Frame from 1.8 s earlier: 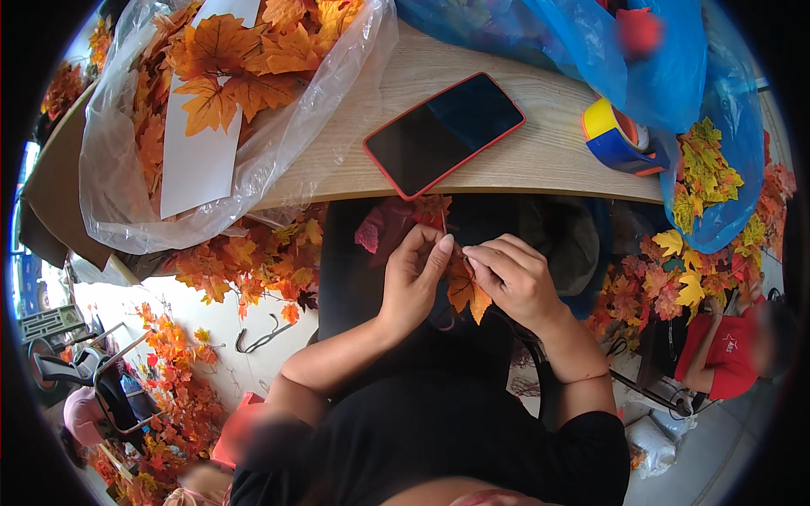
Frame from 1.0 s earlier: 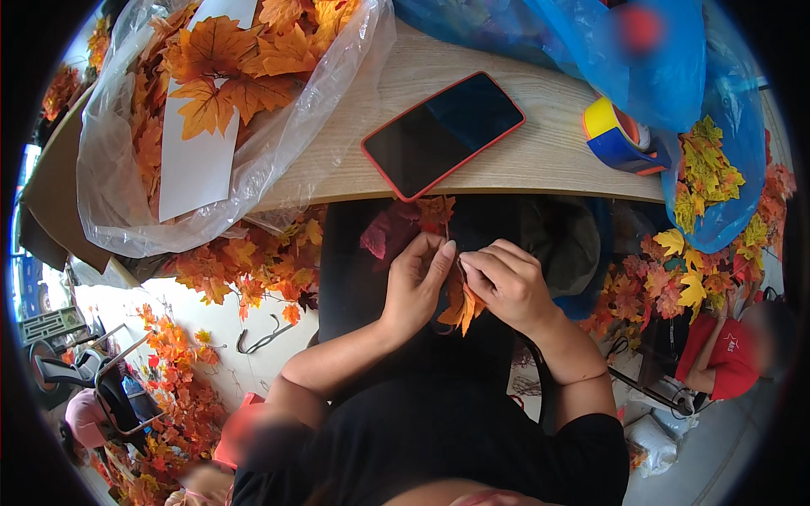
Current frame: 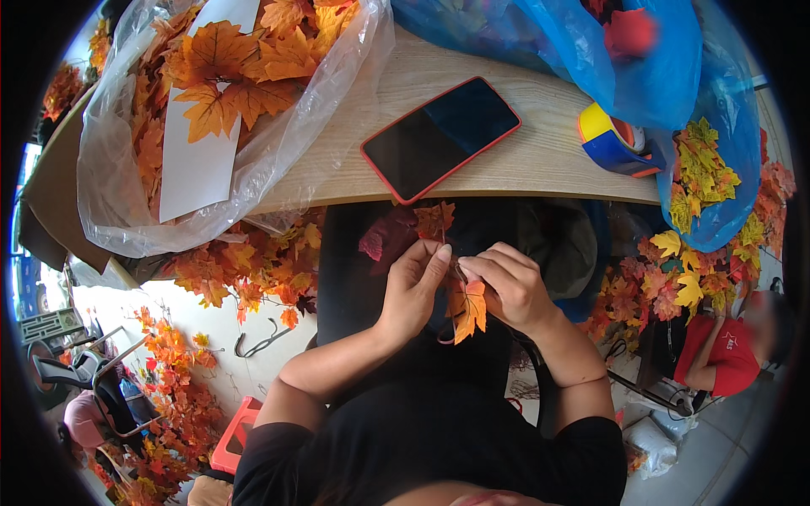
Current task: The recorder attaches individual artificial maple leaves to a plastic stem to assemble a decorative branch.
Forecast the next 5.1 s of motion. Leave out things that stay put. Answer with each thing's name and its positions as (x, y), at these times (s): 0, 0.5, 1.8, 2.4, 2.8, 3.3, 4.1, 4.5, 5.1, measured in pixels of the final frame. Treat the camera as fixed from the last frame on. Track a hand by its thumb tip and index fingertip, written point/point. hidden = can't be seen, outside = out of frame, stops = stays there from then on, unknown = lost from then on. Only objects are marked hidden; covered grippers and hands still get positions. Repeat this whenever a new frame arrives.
plastic branch with maple leaves: (442, 240) (440, 240) (457, 250) (441, 229) (432, 228) stops
orange maple leaf: (467, 307) (463, 306) (475, 268) (404, 234) (395, 234) (390, 234) (395, 235) stops
yellow maple leaf: hidden hidden hidden hidden hidden hidden (710, 141) (704, 165) (679, 226)
left hand: (445, 250)/(452, 258) (444, 251)/(451, 259) (455, 258)/(457, 262) (419, 237)/(433, 234) (411, 243)/(422, 237) (408, 236)/(420, 237) (415, 240)/(423, 237) (414, 239)/(422, 234) (420, 241)/(432, 238)
right hand: (470, 271)/(469, 258) (467, 273)/(464, 258) (478, 244)/(477, 234) (714, 197)/(706, 218) (691, 184)/(694, 190) (709, 209)/(700, 208) (715, 179)/(718, 178) (715, 173)/(719, 172) (717, 203)/(713, 195)

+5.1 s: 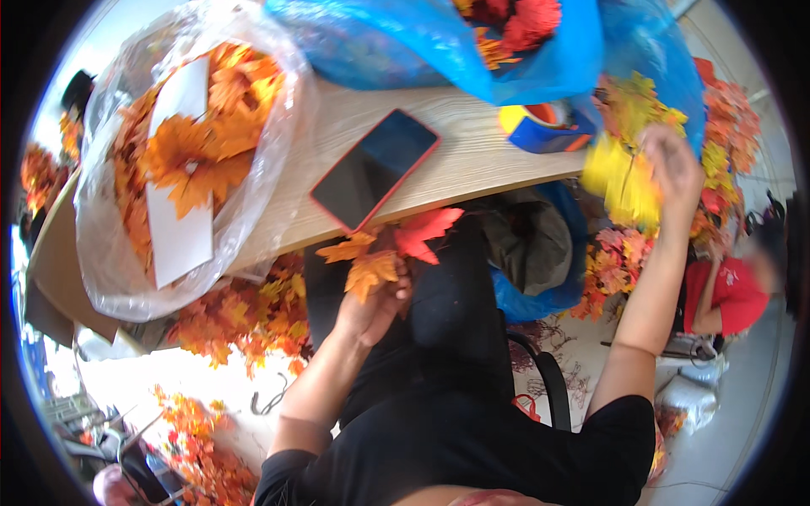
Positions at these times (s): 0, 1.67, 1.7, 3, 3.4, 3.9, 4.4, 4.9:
plastic branch with maple leaves: (392, 249) (411, 257) (409, 258) (410, 262) (411, 262) (408, 264) stops
orange maple leaf: (366, 266) (384, 275) (382, 276) (383, 285) stops
yellow maple leaf: (620, 180) (444, 344) (442, 343) (424, 336) (434, 338) (418, 336) stops
left hand: (384, 265)/(396, 261) (418, 282)/(426, 277) (417, 280)/(425, 276) (416, 293)/(418, 286) (416, 294)/(416, 278) (416, 294)/(415, 292) (415, 287)/(415, 286) (412, 291)/(409, 286)
right hand: (651, 143)/(646, 138) (441, 305)/(429, 292) (447, 303)/(432, 290) (441, 288)/(442, 280) (440, 288)/(438, 272) (438, 290)/(434, 280) stops

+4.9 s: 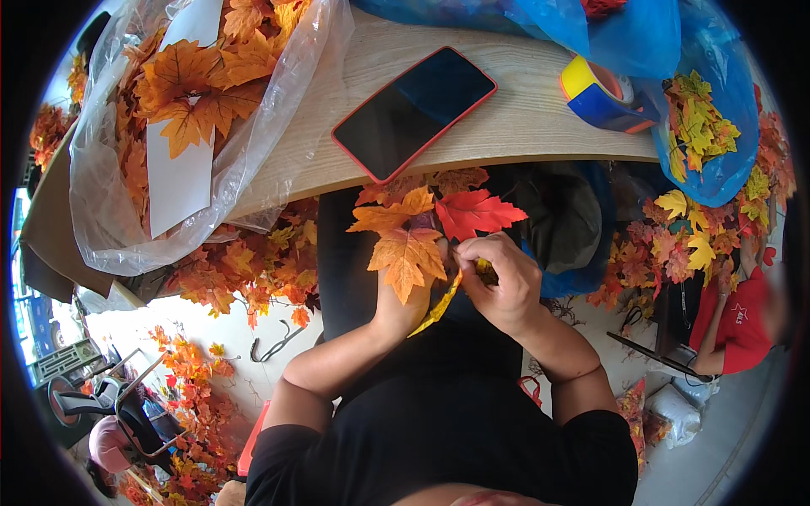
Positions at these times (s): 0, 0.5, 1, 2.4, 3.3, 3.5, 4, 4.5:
plastic branch with maple leaves: (435, 228) (449, 217) (424, 225) (436, 218) (470, 239) (472, 240) (462, 227) (460, 226)
orange maple leaf: (402, 249) (380, 192) (334, 209) (412, 195) hidden hidden hidden hidden
yellow maple leaf: (439, 305) (415, 224) (382, 225) (466, 179) (497, 249) (482, 254) (458, 232) (457, 219)
left hand: (439, 258)/(436, 252) (406, 210)/(450, 208) (376, 200)/(416, 195) (422, 219)/(434, 219) (478, 274)/(481, 290) (477, 276)/(481, 290) (458, 255)/(457, 260) (453, 245)/(460, 251)
right hand: (470, 257)/(470, 252) (488, 253)/(488, 246) (489, 259)/(489, 253) (455, 255)/(439, 228) (511, 222)/(490, 191) (510, 216)/(493, 182) (487, 200)/(482, 162) (485, 196)/(485, 175)

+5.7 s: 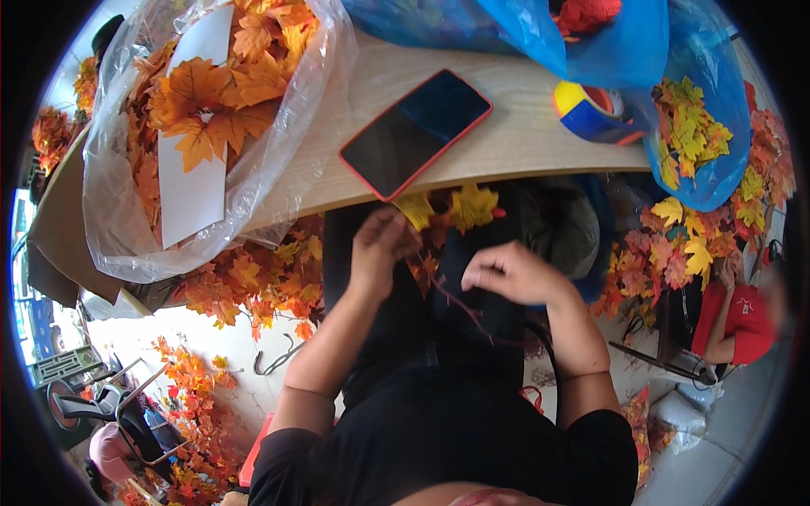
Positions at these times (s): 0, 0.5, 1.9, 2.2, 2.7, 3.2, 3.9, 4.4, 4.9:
plastic branch with maple leaves: (424, 253) (417, 261) (432, 244) (430, 241) (439, 239) (444, 244) (439, 259) (430, 241) (431, 234)
yellow maple leaf: (415, 209) hidden (470, 206) (469, 201) (484, 210) (487, 215) (409, 238) (383, 236) (380, 236)
purple maple leaf: hidden hidden outside (566, 286) (454, 306) (460, 307) (499, 279) (473, 237) (482, 231)
left hand: (399, 217)/(403, 216) (395, 221)/(407, 221) (413, 228)/(421, 236) (414, 226)/(421, 234) (429, 243)/(437, 250) (436, 250)/(444, 258) (440, 253)/(454, 256) (418, 242)/(433, 243) (425, 229)/(441, 233)
right hand: (473, 282)/(471, 282) (439, 242)/(421, 201) outside (601, 194)/(605, 194) (460, 261)/(459, 250) (461, 264)/(458, 254) (467, 233)/(466, 229) (477, 219)/(467, 207) (242, 42)/(252, 40)

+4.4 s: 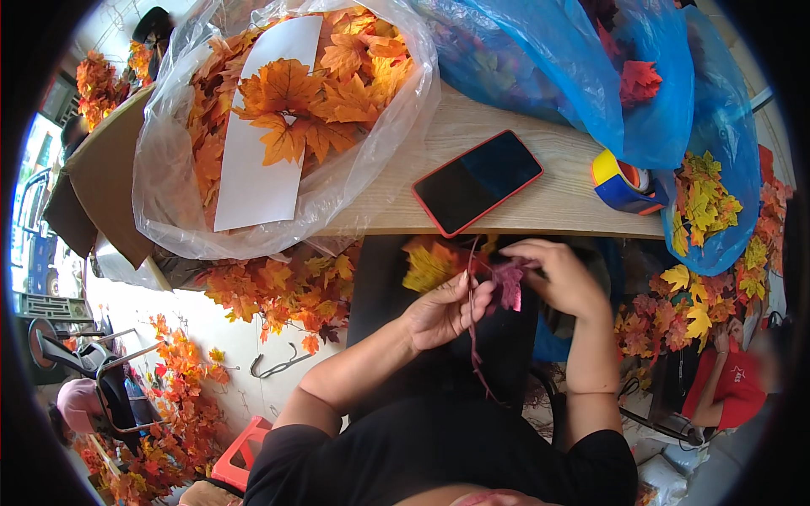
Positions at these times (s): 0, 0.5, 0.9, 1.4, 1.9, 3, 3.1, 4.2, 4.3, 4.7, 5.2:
yellow maple leaf: (430, 266) (424, 266) (442, 269) (426, 263) (426, 268) (432, 266) (431, 267) (443, 268) (453, 261) (465, 248) (462, 242)
purple maple leaf: (509, 281) (515, 277) (509, 272) (502, 265) (494, 258) (494, 262) (494, 262) hidden hidden hidden (513, 266)
orange maple leaf: hidden (346, 51) (322, 32) (493, 339) hidden (474, 335) (474, 335) (493, 304) (487, 299) (453, 284) (459, 279)
left hand: (460, 278)/(473, 280) (465, 267)/(479, 273) (474, 273)/(488, 278) (466, 269)/(472, 277) (466, 274)/(473, 282) (470, 277)/(479, 285) (470, 278)/(479, 285) (484, 305)/(482, 285) (487, 305)/(487, 293) (480, 285)/(488, 286) (470, 289)/(475, 288)
right hand: (516, 265)/(509, 254) (342, 55)/(349, 56) (332, 15)/(343, 16) (490, 290)/(485, 282) unknown

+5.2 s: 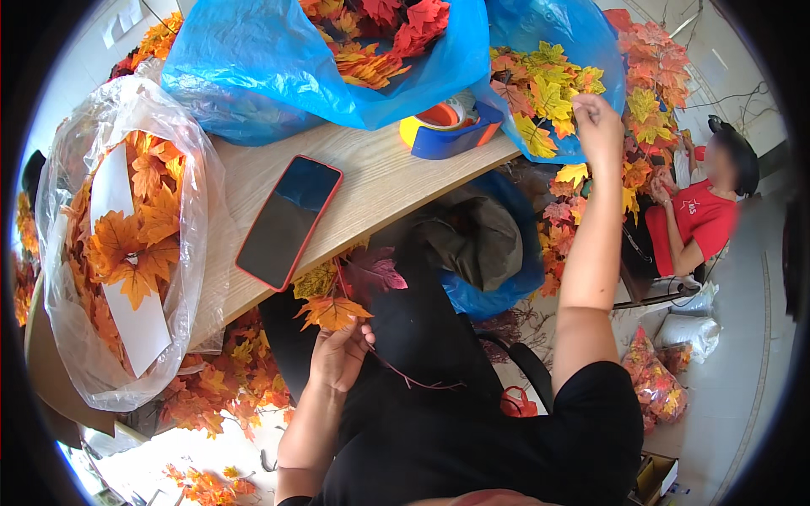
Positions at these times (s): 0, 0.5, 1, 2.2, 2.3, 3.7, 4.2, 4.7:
plastic branch with maple leaves: (349, 301) (351, 300) (348, 301) (351, 304) (351, 304) (359, 302) (324, 308) (310, 313)
yellow maple leaf: (315, 280) (315, 279) (302, 284) (309, 282) (310, 282) (292, 297) hidden hidden
orange maple leaf: (333, 312) (333, 306) (326, 311) (329, 317) (330, 316) (313, 308) hidden hidden
yellow maple leaf with orange tip: (557, 99) (515, 258) (358, 357) (345, 358) (345, 359) (328, 324) (293, 319) (276, 306)
left hand: (348, 315)/(352, 311) (349, 310)/(355, 306) (343, 315)/(352, 305) (331, 323)/(344, 312) (330, 323)/(343, 312) (368, 314)/(374, 303) (324, 305)/(328, 304) (307, 303)/(312, 304)
right hand: (574, 98)/(577, 101) (491, 192)/(488, 195) (379, 314)/(368, 306) (380, 320)/(370, 315) (380, 321)/(370, 315) (380, 317)/(377, 317) (379, 267)/(380, 262) (517, 3)/(521, 2)

